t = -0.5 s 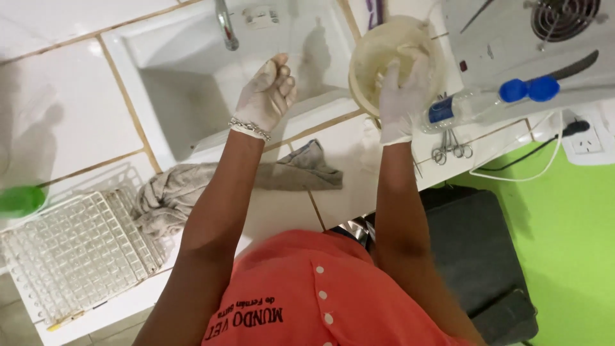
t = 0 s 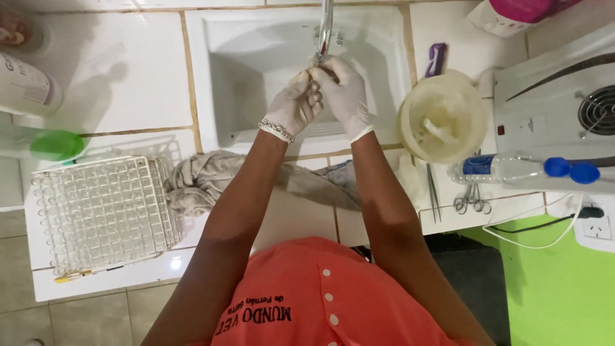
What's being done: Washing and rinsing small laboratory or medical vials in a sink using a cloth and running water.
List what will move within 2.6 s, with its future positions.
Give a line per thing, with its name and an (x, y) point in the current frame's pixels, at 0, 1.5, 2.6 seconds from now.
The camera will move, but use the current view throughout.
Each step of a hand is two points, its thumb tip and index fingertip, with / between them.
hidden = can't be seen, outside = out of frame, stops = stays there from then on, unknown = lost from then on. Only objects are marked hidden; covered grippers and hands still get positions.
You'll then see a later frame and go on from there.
left hand: (308, 73)/(314, 74) (289, 51)/(273, 56) (304, 82)/(308, 87)
right hand: (315, 73)/(312, 67) (319, 86)/(317, 74) (311, 72)/(311, 62)

